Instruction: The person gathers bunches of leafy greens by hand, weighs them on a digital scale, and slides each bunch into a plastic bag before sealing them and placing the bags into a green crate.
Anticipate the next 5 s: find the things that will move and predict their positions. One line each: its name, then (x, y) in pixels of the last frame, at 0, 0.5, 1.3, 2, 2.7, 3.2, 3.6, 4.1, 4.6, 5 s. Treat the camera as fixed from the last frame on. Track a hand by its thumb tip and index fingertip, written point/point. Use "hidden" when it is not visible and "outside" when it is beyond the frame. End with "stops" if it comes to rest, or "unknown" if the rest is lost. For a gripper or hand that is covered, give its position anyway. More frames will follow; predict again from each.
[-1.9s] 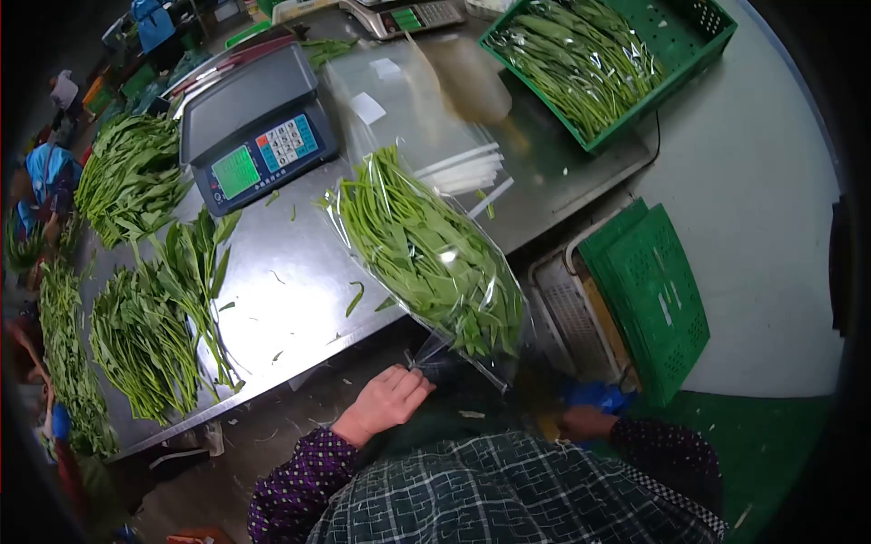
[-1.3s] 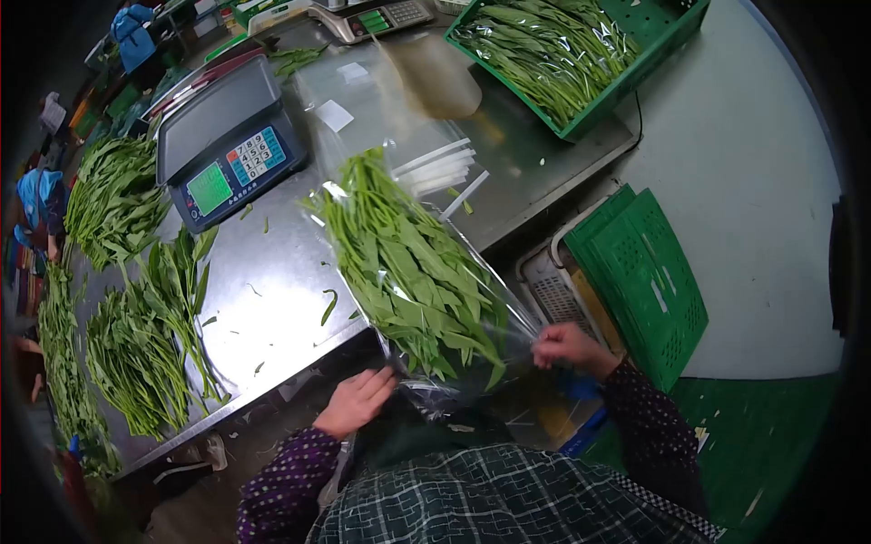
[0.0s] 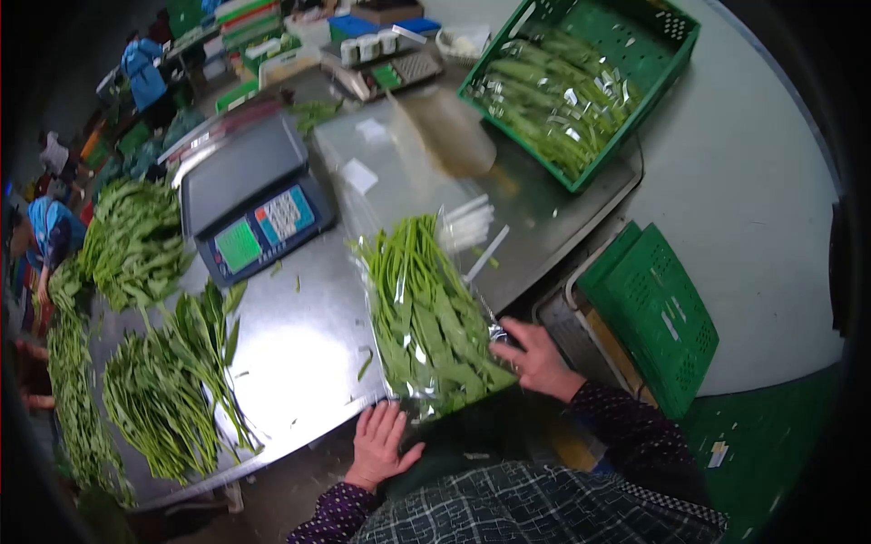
clear bag filled with leafy greens: (429, 316) (411, 304) (411, 318) (425, 344) (430, 361) (425, 353) (422, 341) (428, 339) (430, 344) (431, 337)
left hand: (414, 438)/(399, 410) (366, 388)/(364, 373) (368, 432)/(351, 415) (422, 455)/(407, 439) (418, 474)/(423, 466) (420, 476)/(424, 466) (423, 478)/(426, 472) (425, 374)/(369, 359) (396, 402)/(366, 381) (419, 449)/(437, 430)
right hand: (508, 361)/(496, 340) (502, 332)/(479, 315) (514, 361)/(518, 358) (494, 458)/(493, 440) (476, 457)/(461, 447) (463, 435)/(465, 414) (445, 413)/(455, 414) (456, 423)/(460, 427) (554, 464)/(556, 456) (527, 395)/(515, 388)

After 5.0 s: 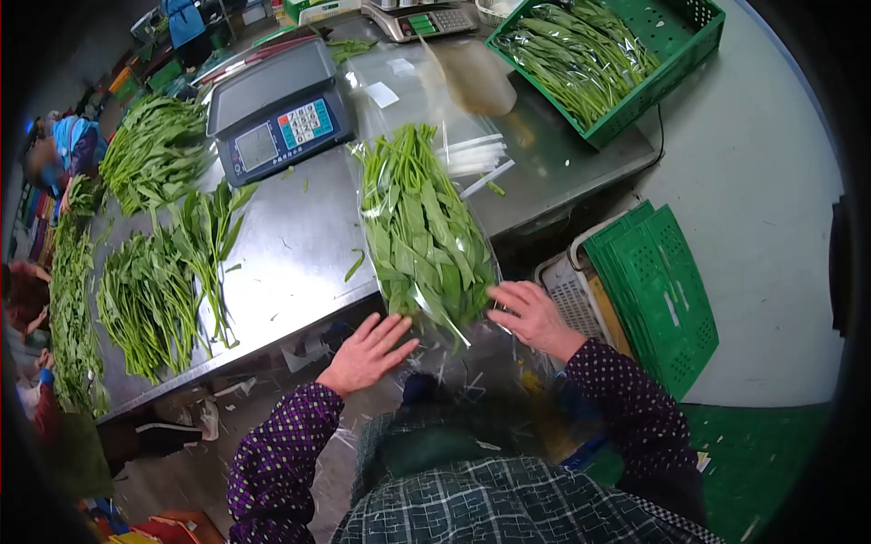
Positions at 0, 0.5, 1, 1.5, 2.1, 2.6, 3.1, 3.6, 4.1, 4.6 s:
clear bag filled with leafy greens: (422, 231) (418, 224) (416, 206) (403, 194) (354, 138) (389, 67) outside outside hidden hidden
left hand: (392, 358)/(413, 338) (365, 297)/(352, 299) (364, 309)/(357, 279) (371, 305)/(372, 279) (336, 225)/(324, 203) (395, 149)/(402, 145) (521, 57)/(517, 54) (355, 186)/(355, 197) (359, 186)/(356, 193) (181, 323)/(159, 331)
right hand: (514, 319)/(501, 305) (495, 275)/(502, 278) (487, 275)/(473, 251) (490, 263)/(467, 245) (425, 86)/(417, 67) (417, 193)/(436, 93) outside (648, 26)/(646, 22) (454, 80)/(460, 70) (257, 261)/(265, 269)

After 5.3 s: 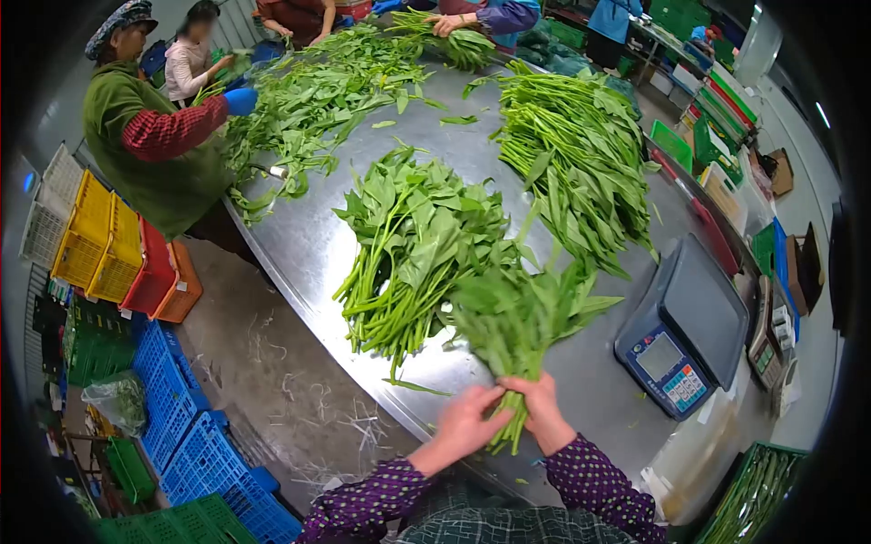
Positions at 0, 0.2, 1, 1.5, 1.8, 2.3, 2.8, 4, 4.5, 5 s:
large bunch of leafy greens: (517, 340) (551, 289) (491, 277) (490, 275) (516, 318) (721, 257) (556, 368) (736, 286) (721, 300) (721, 300)
left hand: (496, 405)/(486, 388) (405, 312)/(387, 293) (440, 326)/(431, 320) (484, 343)/(481, 343) (508, 381)/(502, 378) (545, 330)/(553, 315) (539, 418)/(538, 414) (412, 302)/(387, 271) (386, 290)/(372, 278) (430, 299)/(424, 308)
right hand: (505, 378)/(510, 365) (501, 329)/(501, 325) (461, 314)/(476, 301) (492, 317)/(486, 310) (510, 367)/(512, 350) (695, 304)/(693, 290) (534, 442)/(552, 409) (711, 333)/(734, 325) (699, 414)/(732, 404) (686, 473)/(693, 468)

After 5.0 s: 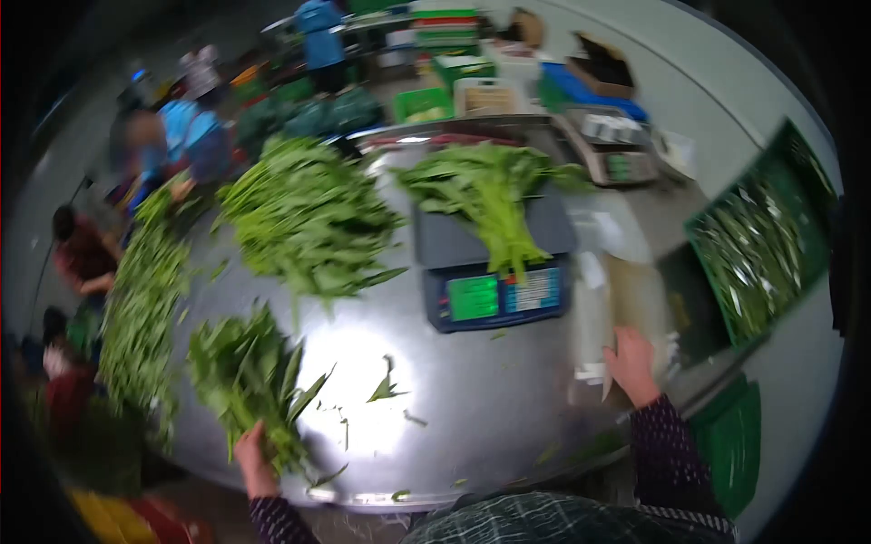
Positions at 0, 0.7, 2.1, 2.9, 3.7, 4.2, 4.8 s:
small sprig bunch of greens: hidden (391, 367) (369, 365) stops
single leafy stem: hidden hidden (533, 185) (600, 155) (532, 194) hidden hidden
tan translucent plastic sheet: (634, 313) (617, 325) stops
left hand: (258, 422)/(262, 429) (405, 400)/(428, 384) (409, 416)/(382, 414) (478, 226)/(470, 247) (525, 222)/(475, 187) (533, 231)/(520, 217) (508, 265)/(472, 225)
right hand: (612, 345)/(616, 334) (439, 428)/(439, 419) (527, 176)/(530, 184) (603, 141)/(596, 148) (540, 176)/(539, 178) (552, 173)/(552, 182) (535, 222)/(522, 207)

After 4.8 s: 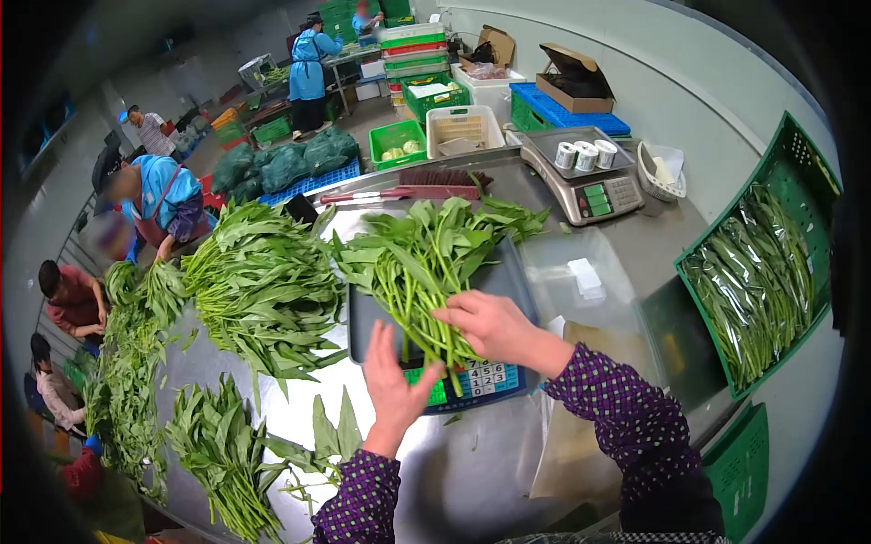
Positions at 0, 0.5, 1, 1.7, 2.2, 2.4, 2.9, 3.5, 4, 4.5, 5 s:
large bunch of leafy greens: (425, 272) (424, 270) (434, 267) (432, 277) (433, 272) (438, 263) (549, 350) (614, 399) (618, 402) (641, 426) (625, 494)
tan translucent plastic sheet: (578, 422) (578, 422) (594, 405) (599, 394) (605, 402) (605, 402) (605, 402) (605, 402) (613, 394) (628, 428) (617, 503)
left hand: (442, 367)/(394, 328) (463, 344)/(415, 318) (467, 330)/(441, 303) (465, 510)/(448, 498) (418, 299)/(413, 319) (424, 273)/(428, 291) (562, 393)/(556, 392) (587, 366)/(616, 348) (605, 381)/(575, 379) (637, 451)/(598, 416) (606, 454)/(594, 445)
right hand: (468, 320)/(448, 306) (467, 329)/(471, 306) (522, 445)/(532, 438) (542, 469)/(541, 462) (464, 292)/(475, 311) (436, 280)/(440, 293) (562, 405)/(550, 400) (632, 372)/(628, 346) (649, 362)/(641, 367) (625, 436)/(653, 371) (616, 525)/(651, 470)

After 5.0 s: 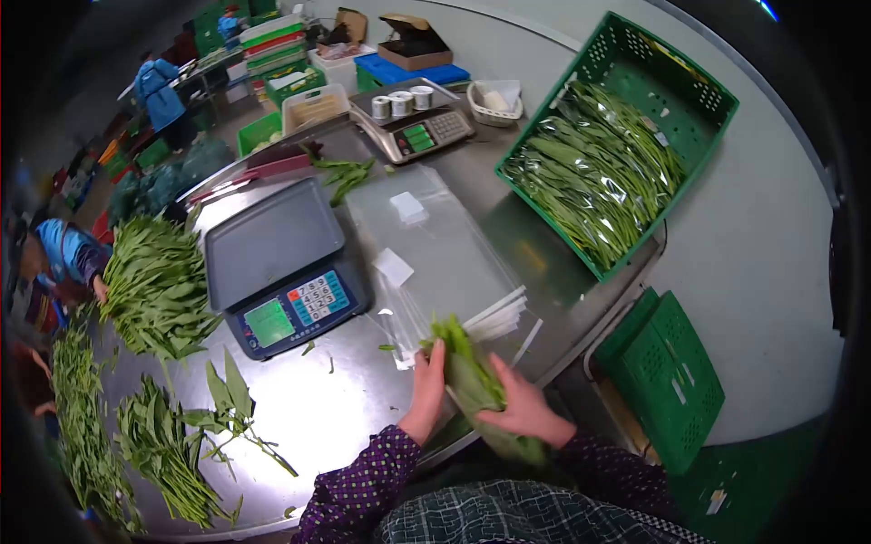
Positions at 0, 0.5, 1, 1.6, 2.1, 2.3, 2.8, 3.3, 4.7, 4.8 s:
large bunch of leafy greens: (479, 384) (554, 403) (532, 399) (515, 412) (451, 422) (446, 422) (439, 394) (475, 300) (540, 279) (558, 317)
tan translucent plastic sheet: (482, 397) (545, 418) (528, 414) (509, 418) (452, 419) (445, 418) (438, 402) (468, 363) (528, 145) (528, 145)
clear plastic bag with label: (429, 258) (439, 260) (444, 262) (464, 296) (442, 306) (433, 303) (438, 373) (460, 305) (498, 276) (531, 318)
left hand: (441, 346)/(438, 344) (466, 360)/(467, 339) (476, 346)/(471, 346) (461, 388)/(455, 360) (401, 399)/(401, 390) (389, 401)/(394, 381) (404, 477)/(422, 448) (364, 300)/(333, 195) (448, 255)/(440, 258) (451, 407)/(463, 411)
right hand: (483, 418)/(500, 356) (546, 428)/(569, 381) (525, 423)/(538, 368) (498, 412)/(505, 366) (484, 374)/(475, 374) (475, 385)/(468, 371) (470, 483)/(474, 441) (615, 244)/(595, 190) (633, 231)/(640, 221) (656, 323)/(665, 319)

